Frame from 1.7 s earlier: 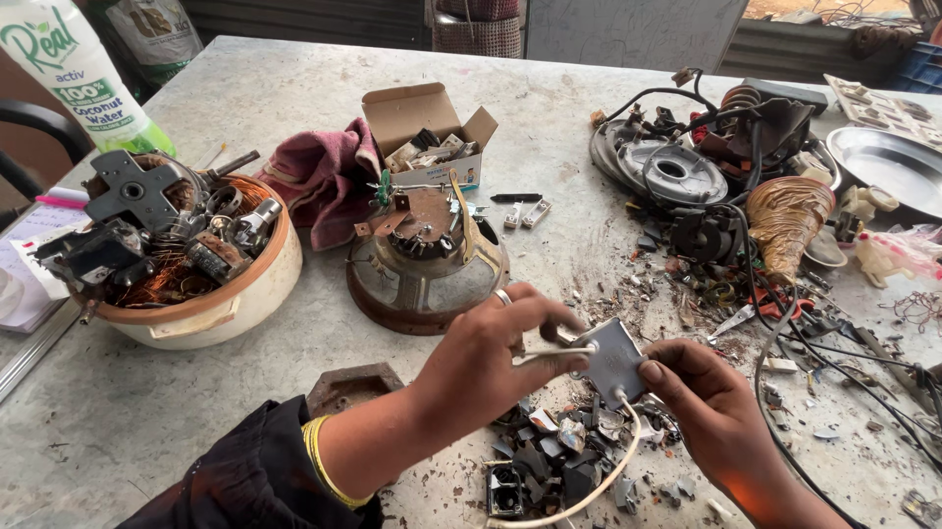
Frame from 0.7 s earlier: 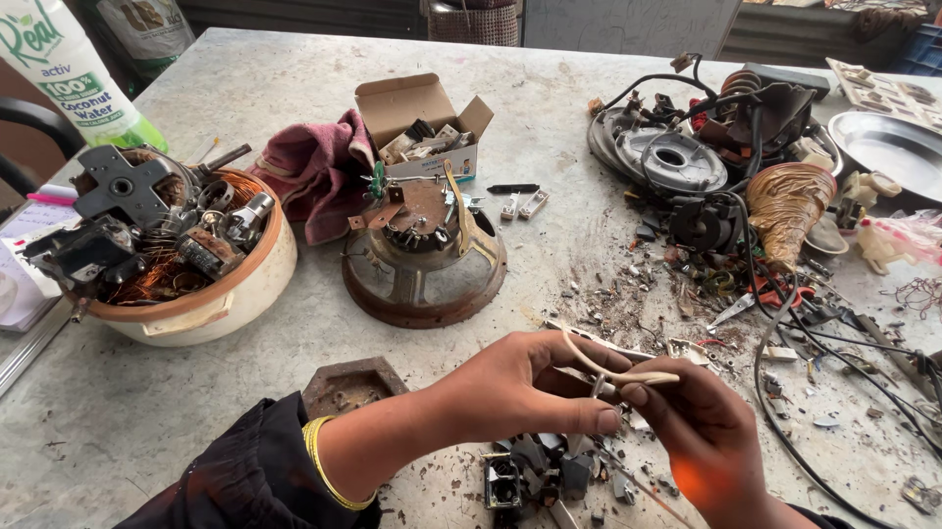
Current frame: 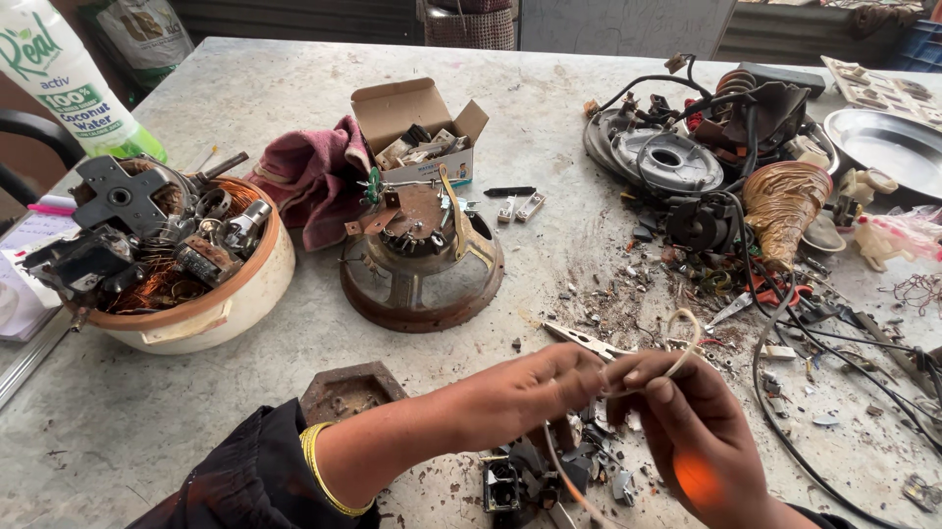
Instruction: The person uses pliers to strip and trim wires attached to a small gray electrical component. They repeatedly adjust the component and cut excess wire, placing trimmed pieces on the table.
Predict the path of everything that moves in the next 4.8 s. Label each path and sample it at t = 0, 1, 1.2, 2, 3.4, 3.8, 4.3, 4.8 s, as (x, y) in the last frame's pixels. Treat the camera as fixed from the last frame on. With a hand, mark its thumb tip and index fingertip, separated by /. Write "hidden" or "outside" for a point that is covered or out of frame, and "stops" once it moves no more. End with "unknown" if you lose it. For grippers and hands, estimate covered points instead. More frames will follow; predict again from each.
small gray capacitor with white wires: (603, 386) (550, 338) (545, 325) (540, 324) (532, 311) stops
metal long-nose pliers: (601, 347) (616, 357) (625, 344) (593, 375) (606, 347) (600, 373) (611, 360) (605, 369)
left hand: (591, 377)/(606, 388) (563, 360)/(565, 329) (556, 343)/(558, 313) (571, 347)/(553, 311) (556, 328)/(549, 307) (552, 327)/(555, 313) (547, 319)/(541, 293) (550, 325)/(544, 295)
right hand: (662, 388)/(637, 382) (635, 362)/(630, 345) (654, 336)/(646, 331) (568, 430)/(605, 362) (625, 385)/(610, 358) (621, 398)/(590, 398) (652, 400)/(624, 344) (631, 405)/(616, 360)

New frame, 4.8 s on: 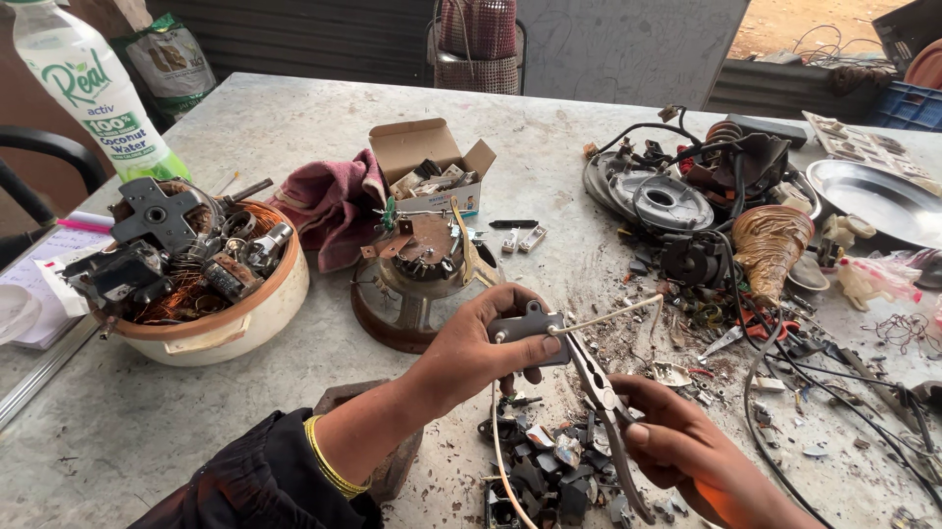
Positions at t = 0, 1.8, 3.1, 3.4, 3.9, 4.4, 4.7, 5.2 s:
metal long-nose pliers: (603, 394) (607, 340) (622, 377) (620, 380) stops
left hand: (553, 347)/(547, 319) (562, 352)/(554, 314) (545, 330)/(544, 305) (545, 336)/(543, 311) (543, 327)/(541, 309) (544, 329)/(544, 313) (529, 305)/(538, 307) (534, 310)/(538, 308)
right hand: (628, 430)/(613, 387) (582, 335)/(581, 305) (634, 455)/(623, 391) (622, 429)/(627, 395) (625, 422)/(632, 406) (625, 418)/(618, 404) stops

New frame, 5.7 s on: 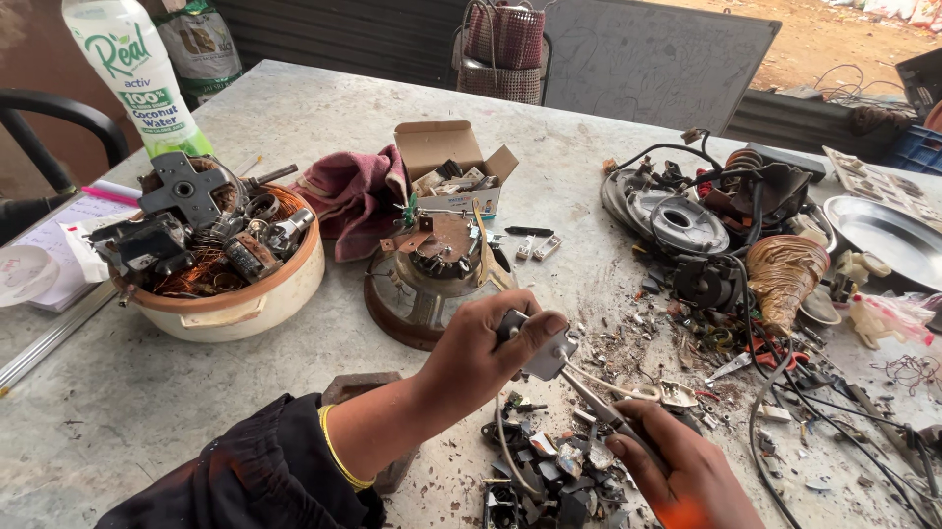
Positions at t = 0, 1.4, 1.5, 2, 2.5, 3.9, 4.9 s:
small gray capacitor with white wires: (540, 347) (559, 386) (561, 394) (539, 344) (538, 348) (543, 374) (569, 352)
metal long-nose pliers: (609, 413) (604, 450) (604, 458) (599, 416) (602, 421) (595, 448) (598, 416)
left hand: (559, 326)/(539, 345) (559, 323)/(549, 387) (562, 333)/(553, 400) (544, 306)/(545, 325) (541, 303)/(541, 328) (552, 328)/(553, 343) (566, 344)/(571, 325)
right hand: (614, 440)/(623, 412) (632, 482)/(601, 501) (635, 491)/(604, 510) (618, 443)/(596, 427) (611, 460)/(619, 437) (593, 486)/(574, 486) (594, 456)/(585, 422)

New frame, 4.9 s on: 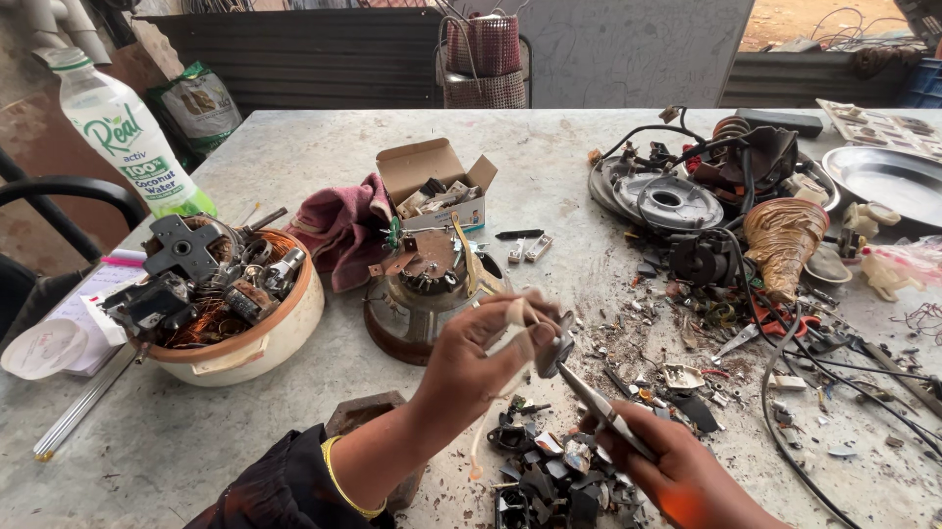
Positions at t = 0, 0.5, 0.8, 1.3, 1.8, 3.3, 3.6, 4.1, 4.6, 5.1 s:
small gray capacitor with white wires: (552, 350) (557, 365) (584, 410) (580, 390) (537, 340) (581, 409) (594, 422) (598, 402) (610, 403) (579, 367)
metal long-nose pliers: (602, 408) (610, 424) (611, 461) (603, 440) (618, 403) (609, 435) stops
left hand: (547, 343)/(552, 323) (555, 401)/(567, 349) (551, 438)/(583, 412) (554, 410)/(593, 376) (579, 392)/(526, 308) (585, 432)/(585, 382) (576, 431)/(579, 410) (574, 397)/(573, 392) (581, 388)/(575, 384) (562, 367)/(563, 358)
right hand: (606, 449)/(594, 415) (622, 462)/(598, 424) (618, 501)/(597, 481) (610, 480)/(595, 461) (628, 434)/(622, 387) (606, 434)/(595, 403) (634, 410)/(623, 396) (642, 404)/(634, 387) (653, 394)/(653, 382) (632, 411)/(635, 384)

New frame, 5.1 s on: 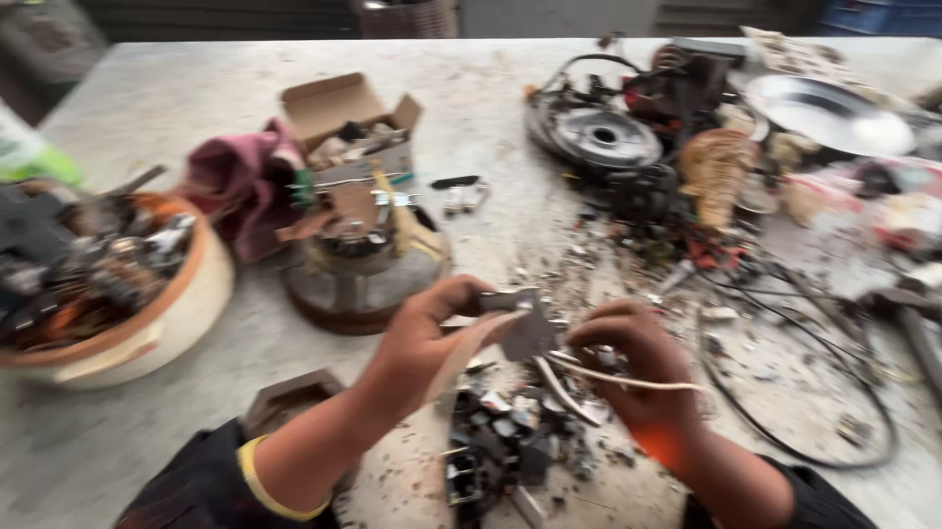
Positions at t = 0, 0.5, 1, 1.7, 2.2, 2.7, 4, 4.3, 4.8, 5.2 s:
small gray capacitor with white wires: (523, 323) (550, 360) (497, 319) (492, 294) (483, 305) (493, 305) (485, 308) (487, 319) (469, 313) (468, 310)
metal long-nose pliers: (559, 379) (559, 379) (557, 371) (592, 304) (538, 351) (550, 357) (542, 358) (538, 363) (527, 343) (536, 336)
left hand: (505, 326)/(505, 315) (527, 359)/(530, 355) (483, 301)/(497, 304) (492, 298)/(484, 278) (494, 315)/(476, 290) (507, 329)/(483, 307) (507, 329)/(480, 303) (507, 331)/(485, 305) (484, 304)/(466, 289) (483, 302)/(464, 291)
right hand: (577, 363)/(580, 336) (585, 358)/(572, 340) (566, 369)/(567, 343) (619, 333)/(602, 318) (574, 393)/(573, 332) (560, 404)/(572, 360) (567, 402)/(563, 351) (554, 418)/(559, 354) (569, 381)/(551, 322) (570, 385)/(579, 356)

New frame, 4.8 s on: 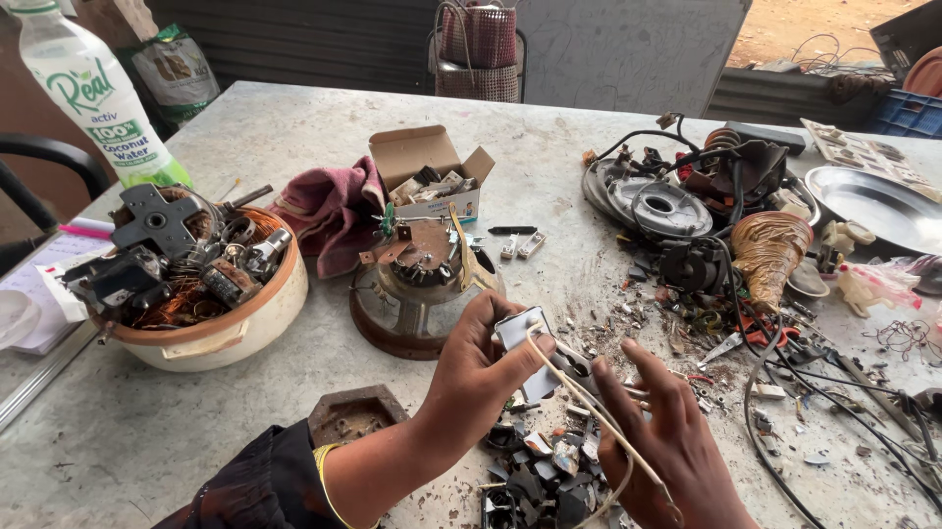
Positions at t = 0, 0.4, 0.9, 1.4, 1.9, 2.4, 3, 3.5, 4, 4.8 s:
small gray capacitor with white wires: (528, 350) (527, 347) (531, 335) (530, 346) (524, 350) (559, 376) (535, 352) (531, 361) (543, 366) (535, 353)
metal long-nose pliers: (596, 379) (600, 376) (599, 372) (603, 374) (604, 381) (663, 336) (597, 387) (597, 389) (602, 400) (586, 406)
left hand: (543, 343)/(527, 328) (543, 341)/(524, 329) (554, 349)/(527, 329) (555, 354)/(526, 340) (554, 356)/(524, 338) (577, 390)/(558, 357) (541, 349)/(541, 323) (558, 359)/(545, 334) (578, 393)/(562, 358) (549, 367)/(547, 332)
right hand: (613, 432)/(605, 370) (613, 438)/(625, 409) (610, 428)/(613, 395) (617, 435)/(613, 398) (606, 426)/(636, 424) (658, 376)/(641, 400) (610, 447)/(595, 417) (563, 468)/(623, 396) (604, 445)/(615, 393) (607, 471)/(603, 400)

